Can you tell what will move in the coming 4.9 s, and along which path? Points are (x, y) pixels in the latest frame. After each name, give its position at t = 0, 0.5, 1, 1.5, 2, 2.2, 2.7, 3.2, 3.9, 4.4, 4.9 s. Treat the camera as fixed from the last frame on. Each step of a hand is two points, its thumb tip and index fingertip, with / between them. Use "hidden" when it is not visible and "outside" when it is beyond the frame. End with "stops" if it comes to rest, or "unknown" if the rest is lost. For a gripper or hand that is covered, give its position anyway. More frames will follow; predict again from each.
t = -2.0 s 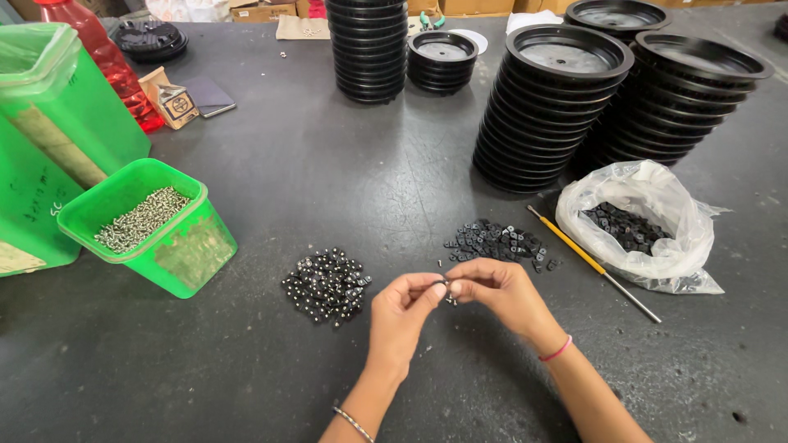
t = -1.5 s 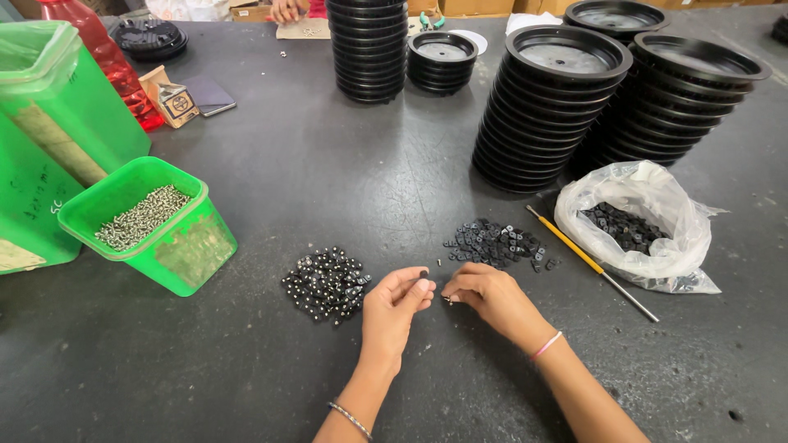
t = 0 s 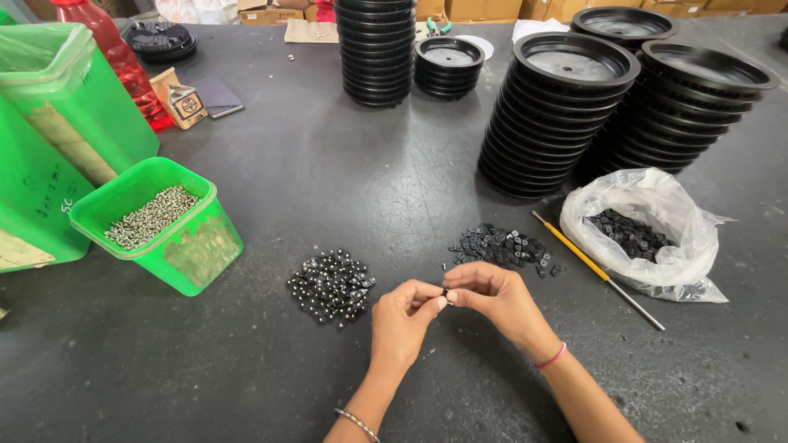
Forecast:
small black plastic clip: (445, 292) (401, 271) hidden hidden hidden hidden hidden hidden hidden hidden hidden
small black plastic clip: hidden hidden hidden (442, 291) (426, 284) (423, 285) (439, 288) (443, 289) (424, 276) (426, 274) (440, 285)
left hand: (441, 300)/(441, 295) (395, 277)/(394, 270) (379, 275)/(368, 267) (438, 296)/(435, 283) (420, 290)/(421, 275) (422, 289)/(422, 278) (433, 294)/(431, 286) (438, 295)/(438, 288) (426, 282)/(424, 278) (426, 285)/(427, 273) (439, 295)/(437, 288)
right hand: (457, 295)/(451, 280) (473, 278)/(467, 256) (482, 273)/(483, 261) (450, 297)/(449, 292) (462, 304)/(456, 294) (460, 299)/(454, 292) (449, 294)/(447, 287) (453, 292)/(451, 281) (459, 305)/(452, 294) (455, 291)/(453, 282) (456, 289)/(450, 279)

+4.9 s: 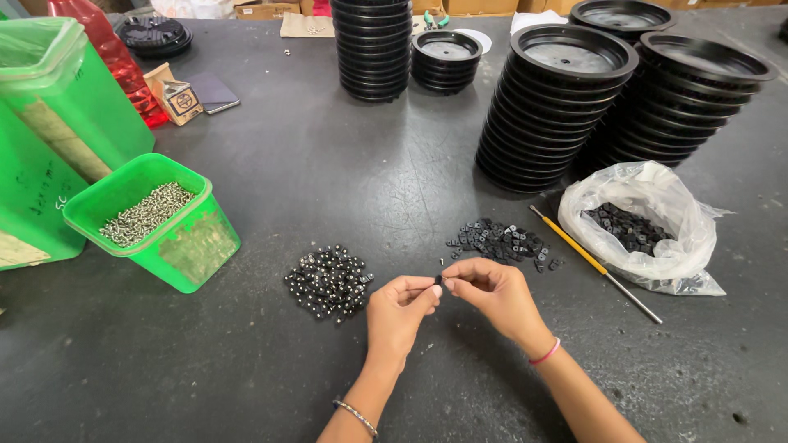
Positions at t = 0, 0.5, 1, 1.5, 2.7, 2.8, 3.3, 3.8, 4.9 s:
small black plastic clip: (438, 281) (442, 284) (415, 271) hidden hidden hidden hidden hidden hidden
handful of black plastic clips: hidden hidden hidden hidden hidden hidden (598, 221) (636, 212) (497, 239)
left hand: (438, 291)/(435, 283) (439, 291)/(438, 286) (407, 281)/(405, 269) (384, 311)/(383, 305) (382, 275)/(375, 271) stops
right hand: (455, 284)/(448, 275) (452, 287)/(449, 278) (462, 286)/(457, 259) (487, 259)/(483, 250) (457, 247)/(461, 242) (473, 257)/(475, 250) (589, 237)/(587, 199) (617, 207)/(614, 198) (487, 238)/(478, 227)

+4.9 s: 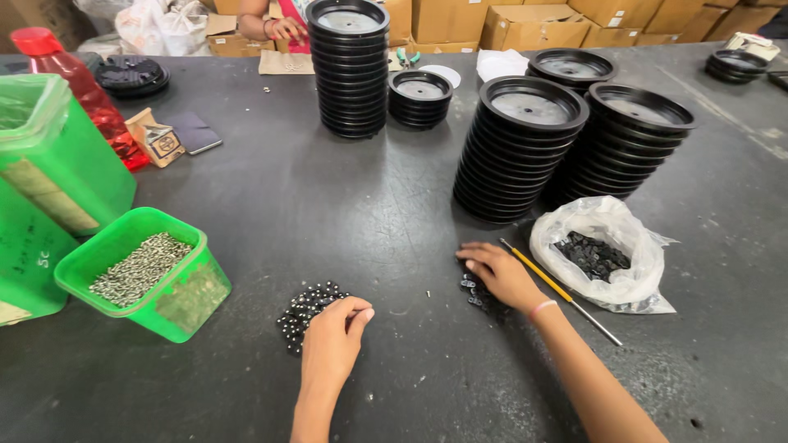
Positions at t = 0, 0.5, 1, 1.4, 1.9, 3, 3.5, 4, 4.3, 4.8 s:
handful of small silver screws: hidden hidden hidden hidden hidden (127, 244) (123, 242) (129, 252) (113, 255) (102, 254)
left hand: (368, 312)/(363, 308) (366, 310)/(360, 305) (370, 307)/(365, 303) (337, 288)/(334, 284) (175, 242)/(152, 224) (134, 187)/(148, 221) (111, 208)/(114, 206) (101, 214)/(96, 219) (93, 206)/(86, 221) (78, 203)/(71, 222)
right hand: (469, 266)/(460, 256) (521, 296)/(524, 275) (476, 274)/(472, 255) (438, 297)/(432, 278) (437, 304)/(428, 298) (445, 305)/(436, 299) (448, 304)/(438, 299) (446, 305)/(436, 300) (447, 299)/(441, 289) (449, 298)/(440, 288)

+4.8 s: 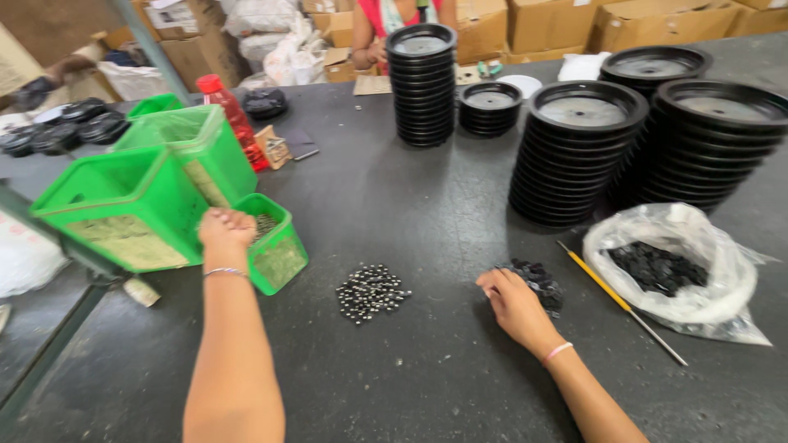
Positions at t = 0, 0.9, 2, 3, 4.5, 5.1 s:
handful of small silver screws: (229, 224) (461, 295) (478, 327) stops
left hand: (219, 188)/(214, 200) (458, 269)/(459, 297) (478, 300)/(487, 318) (448, 263)/(473, 270) (455, 299)/(453, 284) (477, 308)/(473, 303)
right hand: (492, 294)/(484, 283) (499, 289)/(489, 281) (512, 270)/(506, 264) (476, 292)/(470, 277) (501, 288)/(499, 280) (493, 302)/(491, 292)

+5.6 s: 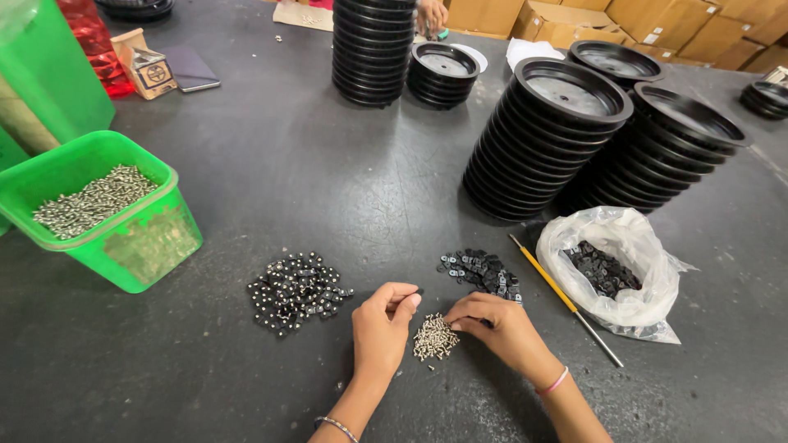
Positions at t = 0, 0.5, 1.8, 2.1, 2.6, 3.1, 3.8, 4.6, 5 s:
small black plastic clip: (419, 292) (425, 303) (441, 317) (443, 317) (443, 319) (443, 326) (442, 325) (440, 320) (420, 303)
left hand: (414, 296)/(412, 290) (423, 310)/(422, 298) (434, 321)/(434, 313) (437, 323)/(438, 315) (436, 325)/(437, 319) (435, 330)/(438, 325) (433, 329)/(435, 326) (441, 326)/(442, 318) (412, 304)/(413, 297)

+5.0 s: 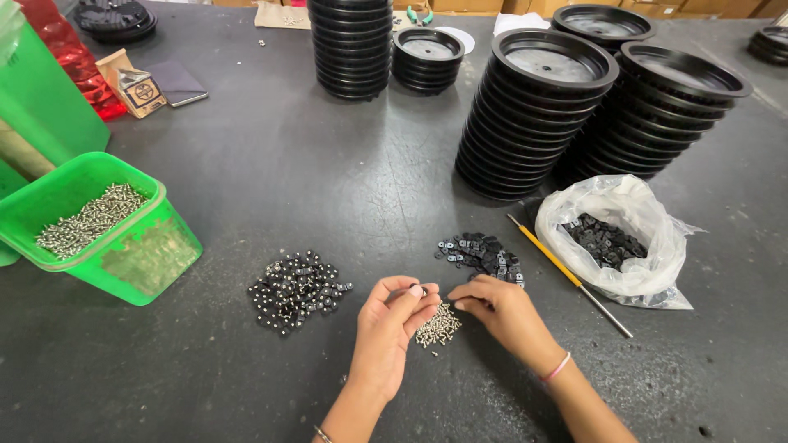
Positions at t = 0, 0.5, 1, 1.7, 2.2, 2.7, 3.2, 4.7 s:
small black plastic clip: (422, 290) (421, 289) (422, 290) (441, 297) (442, 300) (446, 302) hidden hidden
left hand: (414, 292)/(415, 285) (419, 295)/(426, 289) (421, 296)/(427, 294) (440, 304)/(437, 302) (438, 306)/(434, 301) (441, 308)/(440, 302) (300, 277)/(297, 262) (421, 299)/(421, 300)
right hand: (460, 306)/(455, 295) (457, 301)/(456, 293) (459, 300)/(454, 289) (455, 304)/(450, 294) (454, 305)/(446, 290) (457, 306)/(450, 296) (487, 275)/(483, 262) (458, 310)/(452, 300)

